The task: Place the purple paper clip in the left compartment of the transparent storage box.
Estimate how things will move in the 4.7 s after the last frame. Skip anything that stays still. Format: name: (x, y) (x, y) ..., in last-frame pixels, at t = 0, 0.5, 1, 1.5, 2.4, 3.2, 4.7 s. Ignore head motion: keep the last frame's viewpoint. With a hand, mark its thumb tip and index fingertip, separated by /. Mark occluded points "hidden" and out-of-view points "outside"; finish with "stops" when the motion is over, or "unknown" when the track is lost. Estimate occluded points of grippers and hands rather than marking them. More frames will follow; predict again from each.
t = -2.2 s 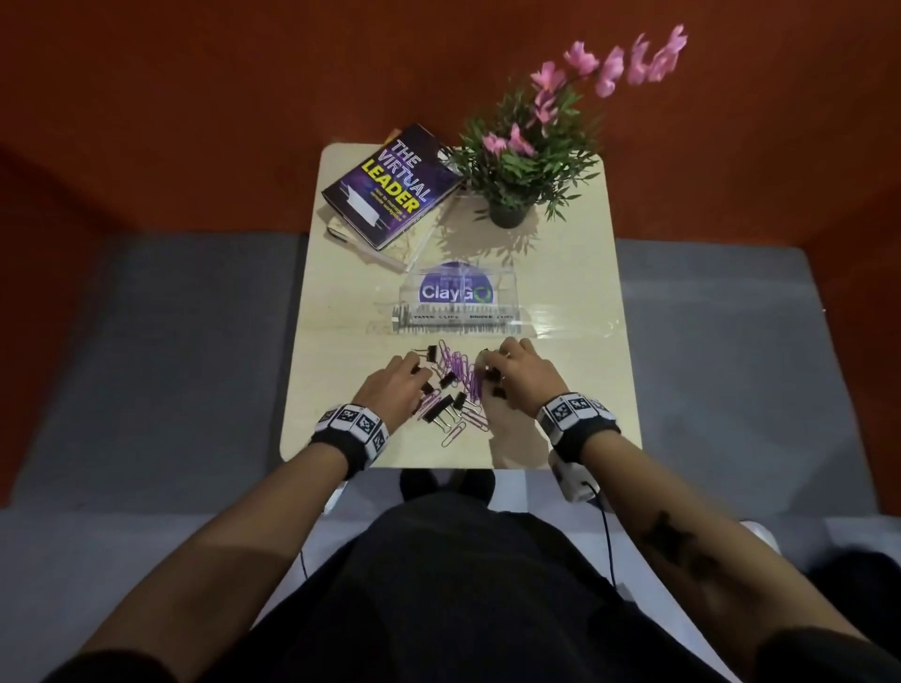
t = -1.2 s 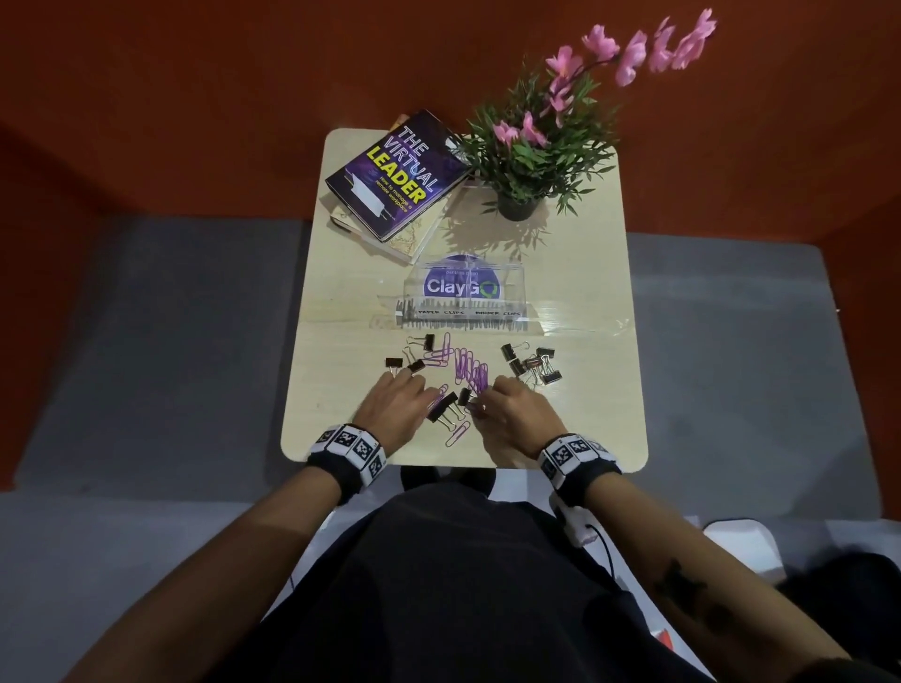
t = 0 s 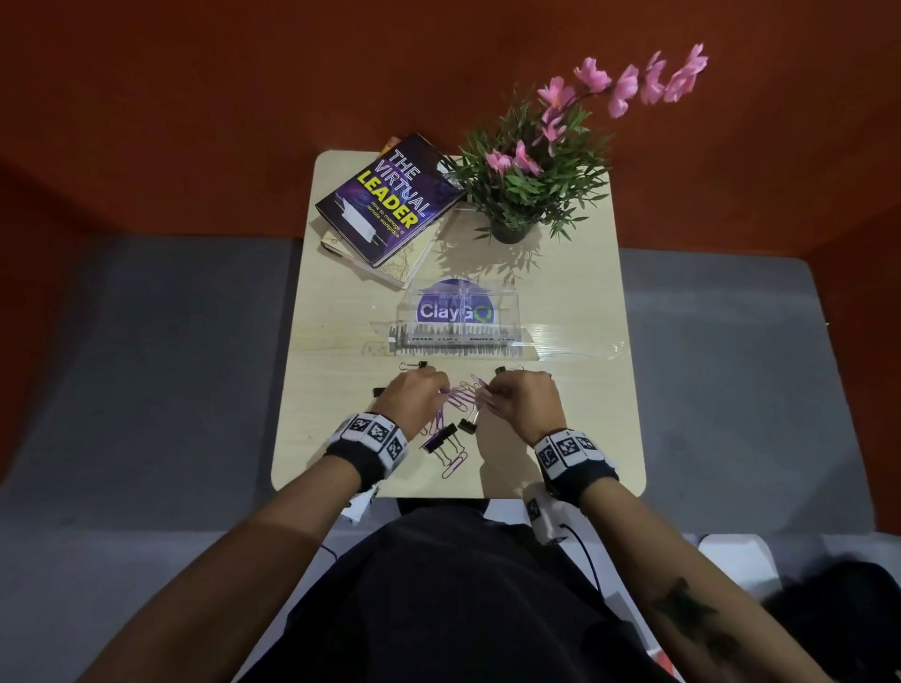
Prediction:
bunch of purple paper clips: (459, 396) (452, 299) (437, 322) stops
left hand: (445, 393)/(442, 393) (445, 316)/(442, 315) (381, 356)/(395, 356) (396, 405)/(403, 392) (391, 444)/(404, 428) (404, 429)/(425, 403) (438, 318)/(438, 312)
right hand: (483, 394)/(494, 403) (472, 322)/(463, 313) (479, 325)/(464, 321) (447, 396)/(431, 366) (436, 434)/(428, 429) (465, 401)/(472, 400) (460, 326)/(454, 322)

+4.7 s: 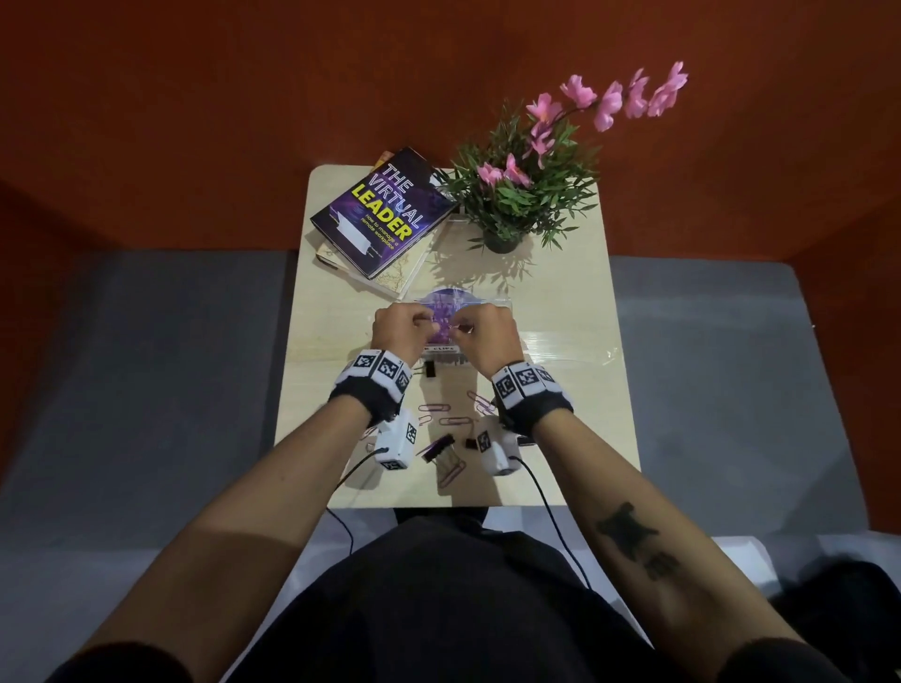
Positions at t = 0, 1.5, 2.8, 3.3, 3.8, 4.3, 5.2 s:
left hand: (433, 327)/(433, 321) (384, 394)/(385, 400) (435, 425)/(433, 412) (433, 404)/(431, 409) (425, 408)/(425, 407) (431, 321)/(428, 319) (370, 442)/(370, 428)
right hand: (456, 335)/(450, 332) (475, 456)/(477, 449) (471, 423)/(468, 414) (473, 402)/(480, 405) (471, 393)/(466, 394) (464, 339)/(458, 342) (402, 416)/(393, 407)

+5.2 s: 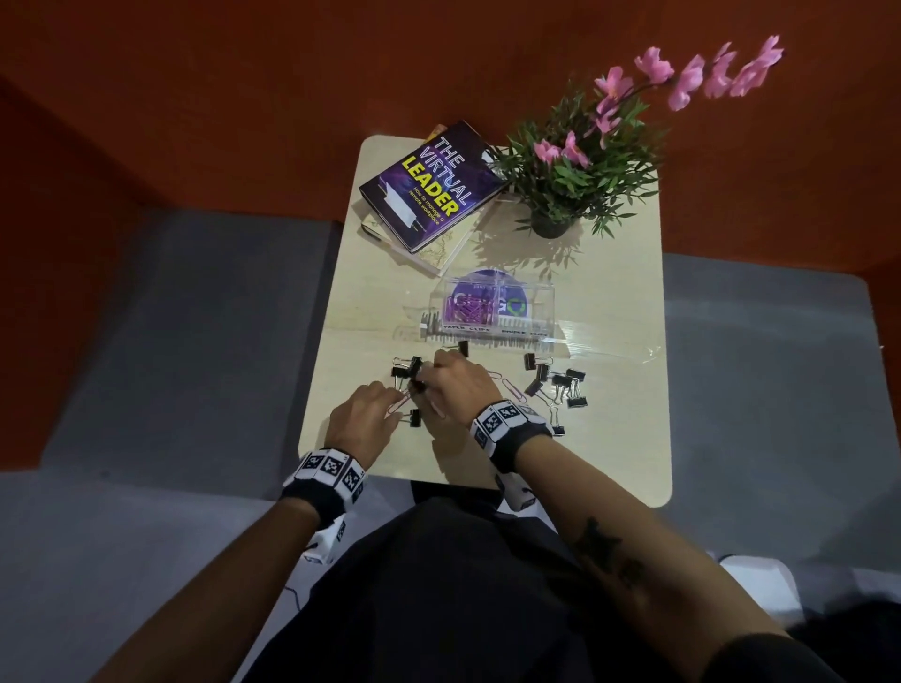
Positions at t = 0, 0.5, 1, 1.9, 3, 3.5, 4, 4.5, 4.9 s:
black binder clip: (488, 415) (488, 415) (488, 415) (504, 415) (521, 427) (521, 427) (521, 427) hidden hidden
left hand: (398, 414)/(399, 401) (403, 430)/(422, 406) (460, 417)/(478, 405) (459, 447)/(472, 423) (449, 390)/(450, 386) (458, 391)/(455, 383) (474, 293)/(477, 291) (461, 381)/(458, 382) (455, 397)/(453, 395)
right hand: (432, 392)/(424, 383) (454, 420)/(446, 412) (516, 405)/(516, 406) (506, 429)/(504, 417) (486, 374)/(488, 372) (494, 382)/(494, 383) (506, 358)/(503, 362) (497, 313)/(489, 319) (502, 372)/(512, 380)

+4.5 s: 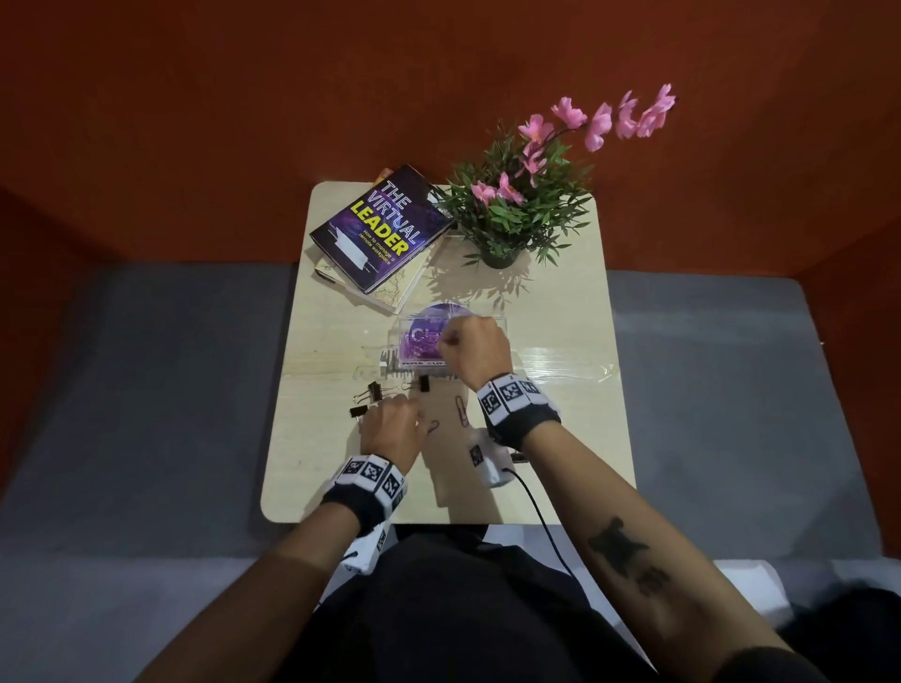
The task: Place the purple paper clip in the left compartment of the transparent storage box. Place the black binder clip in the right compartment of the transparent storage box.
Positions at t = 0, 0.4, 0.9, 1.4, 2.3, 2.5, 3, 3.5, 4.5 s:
black binder clip: (466, 398) (466, 398) (466, 398) (466, 398) (466, 398) (444, 383) hidden hidden hidden
black binder clip: hidden hidden hidden hidden (478, 454) (460, 448) hidden hidden hidden
black binder clip: (393, 455) (393, 455) (393, 455) (393, 455) (410, 448) (437, 451) hidden hidden hidden
purple paper clip: (431, 427) (430, 429) (431, 409) hidden hidden hidden hidden hidden hidden
bunch of black binder clips: hidden hidden hidden hidden hidden (448, 409) (452, 416) (453, 407) (465, 399)
left hand: (423, 417)/(420, 418) (419, 433)/(416, 431) (427, 411)/(428, 414) (403, 336)/(403, 345) (406, 461)/(404, 392) (430, 457)/(430, 399) (432, 456)/(446, 387) (431, 438)/(441, 407) (470, 355)/(472, 354)
right hand: (451, 348)/(443, 354) (462, 404)/(474, 411) (454, 420)/(458, 418) (453, 375)/(449, 375) (486, 463)/(487, 404) (465, 445)/(465, 393) (456, 451)/(461, 395) (464, 424)/(454, 416) (492, 334)/(492, 316)

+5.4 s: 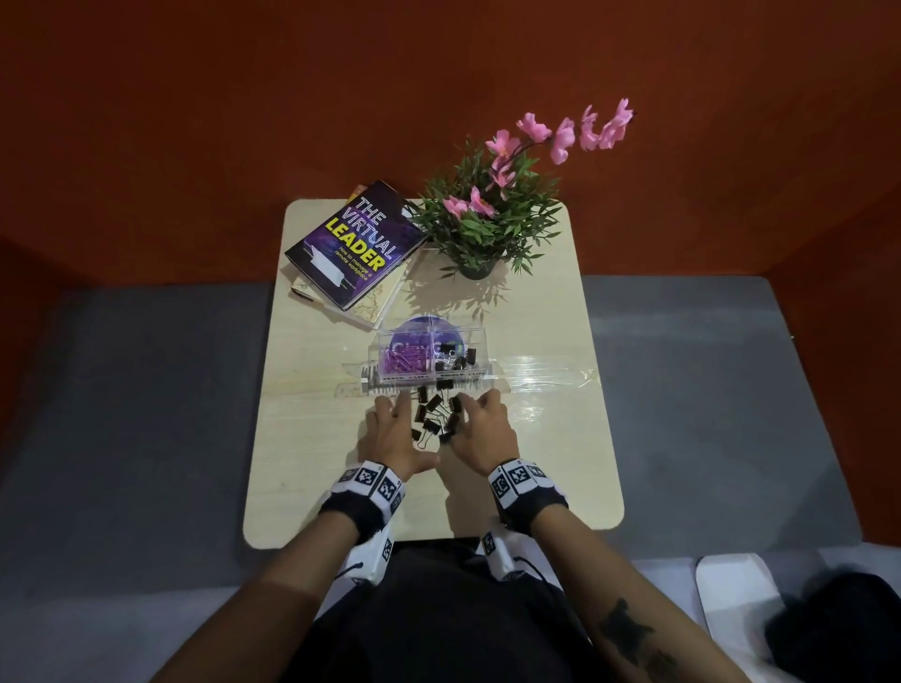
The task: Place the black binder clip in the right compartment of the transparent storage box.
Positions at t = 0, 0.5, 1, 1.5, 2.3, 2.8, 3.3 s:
bunch of black binder clips: (438, 415) (439, 420) (438, 426) (478, 380) (458, 353) stops
left hand: (440, 459)/(408, 395) (430, 461)/(421, 400) (425, 446)/(422, 421) (410, 431)/(410, 432) (441, 365)/(448, 366) (421, 462)/(417, 408) (411, 446)/(420, 442)
right hand: (457, 440)/(459, 407) (444, 451)/(452, 394) (445, 441)/(443, 426) (466, 389)/(465, 374) (476, 444)/(475, 440) (438, 448)/(433, 430) (446, 447)/(444, 435)

